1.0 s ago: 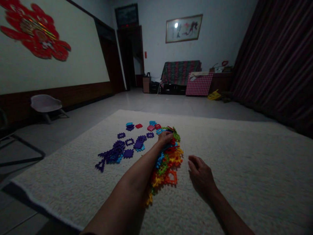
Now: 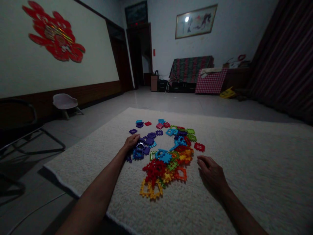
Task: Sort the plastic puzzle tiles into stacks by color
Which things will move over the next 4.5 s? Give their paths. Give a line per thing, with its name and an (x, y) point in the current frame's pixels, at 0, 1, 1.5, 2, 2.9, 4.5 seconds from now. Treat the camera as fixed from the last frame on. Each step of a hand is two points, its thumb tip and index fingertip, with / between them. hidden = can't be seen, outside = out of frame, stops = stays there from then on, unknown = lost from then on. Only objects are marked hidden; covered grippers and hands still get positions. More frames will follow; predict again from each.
right hand: (199, 160)/(197, 158) (198, 161)/(196, 160) (196, 137)/(197, 135) (185, 134)/(185, 131) (190, 136)/(189, 135) (173, 146)/(170, 140)

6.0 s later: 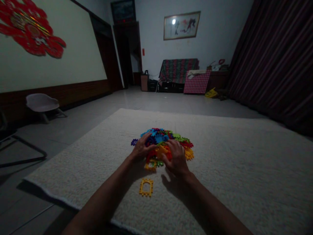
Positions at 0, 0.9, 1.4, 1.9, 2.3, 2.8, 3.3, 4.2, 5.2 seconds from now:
pile of colorful puzzle tiles: (163, 145) (174, 147) (174, 146) (172, 148) (170, 147) (170, 147) (168, 144) stops
orange square frame tile: hidden (184, 168) (184, 168) (184, 168) (184, 168) (184, 168) (184, 168) (190, 163) (200, 156)
left hand: (154, 144)/(151, 134) (159, 133)/(161, 132) (158, 129)/(157, 129) (151, 139)/(152, 140) (156, 137)/(156, 136) (153, 136)/(153, 136) (180, 156)/(181, 147) (180, 157)/(182, 148) (182, 158)/(183, 157)
right hand: (163, 153)/(164, 144) (154, 173)/(152, 169) (159, 170)/(156, 170) (197, 144)/(199, 140) (186, 139)/(186, 137) (187, 141)/(187, 137) (194, 153)/(190, 149) (189, 166)/(188, 159) (199, 160)/(202, 152)

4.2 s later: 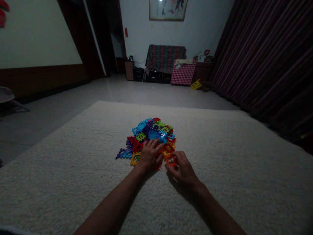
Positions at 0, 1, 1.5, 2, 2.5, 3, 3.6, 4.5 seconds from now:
orange square frame tile: (171, 161) (181, 152) (183, 150) (194, 133) (197, 132) (201, 127) (200, 126) (199, 124)
left hand: (162, 154)/(164, 145) (164, 155)/(165, 153) (174, 159)/(175, 157) (174, 158)/(176, 156) (173, 156)/(178, 154) (171, 156)/(177, 153) (173, 157)/(176, 155) (178, 162)/(179, 161)
right hand: (170, 164)/(170, 156) (181, 154)/(184, 146) (182, 153)/(183, 147) (193, 135)/(194, 132) (198, 135)/(199, 131) (201, 130)/(203, 127) (200, 129)/(201, 128) (165, 135)/(163, 135)

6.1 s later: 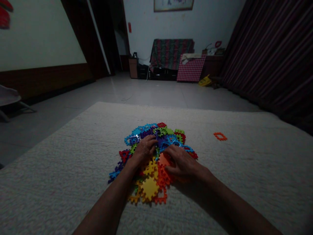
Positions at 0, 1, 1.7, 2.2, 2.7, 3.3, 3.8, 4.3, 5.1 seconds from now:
solid orange square tile: (165, 161) (203, 144) (220, 135) (219, 135) (223, 136) stops
left hand: (154, 145)/(159, 143) (162, 149)/(166, 147) (161, 150)/(165, 147) (161, 150)/(165, 147) (161, 150)/(166, 147) (162, 148)/(165, 142) (165, 154)/(169, 151) (156, 145)/(159, 142) (164, 153)/(166, 146)
right hand: (166, 166)/(164, 157) (201, 146)/(203, 139) (217, 134)/(222, 131) (216, 137)/(219, 134) (219, 135)/(224, 132) (176, 140)/(174, 137) (179, 141)/(173, 141) (173, 151)/(168, 147) (173, 154)/(169, 150)

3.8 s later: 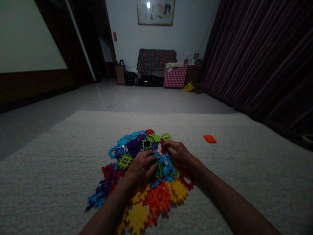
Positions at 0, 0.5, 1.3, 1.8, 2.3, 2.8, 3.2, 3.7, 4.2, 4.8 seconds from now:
orange lattice tile: hidden (159, 165) (159, 159) (160, 160) (166, 157) (186, 160) (197, 164) (200, 161) (200, 161) (205, 159)
left hand: (155, 164)/(158, 159) (144, 155)/(148, 151) (153, 163)/(155, 154) (152, 161)/(154, 152) (162, 180)/(163, 169) (171, 201)/(173, 192) (172, 193)/(177, 183) (185, 201)/(190, 190) (186, 201)/(191, 196) (189, 202)/(193, 207)
right hand: (168, 148)/(162, 148) (163, 159)/(157, 155) (163, 163)/(159, 158) (164, 164)/(161, 157) (168, 154)/(170, 155) (190, 158)/(191, 157) (201, 165)/(197, 159) (197, 164)/(196, 154) (202, 164)/(197, 153) (201, 160)/(205, 152)

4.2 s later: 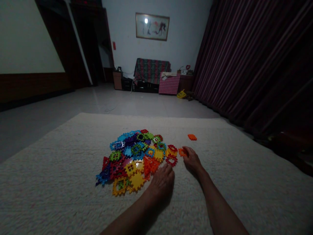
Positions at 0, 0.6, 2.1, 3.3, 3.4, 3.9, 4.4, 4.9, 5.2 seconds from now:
orange lattice tile: (182, 152) (186, 151) (192, 136) stops
orange open frame tile: hidden hidden (156, 162) (156, 162) (156, 162) (155, 161) (182, 149) (184, 151) (186, 150)
left hand: (170, 178)/(174, 175) (171, 177)/(174, 181) (170, 177)/(174, 180) (155, 168)/(157, 155) (156, 168)/(156, 154) (152, 167)/(153, 153) stops
right hand: (184, 155)/(181, 147) (184, 152)/(187, 146) (194, 139)/(196, 135) (169, 155)/(167, 150) (169, 156)/(166, 151) (156, 168)/(154, 158) (182, 152)/(181, 145) (180, 152)/(185, 146) (184, 152)/(188, 144)

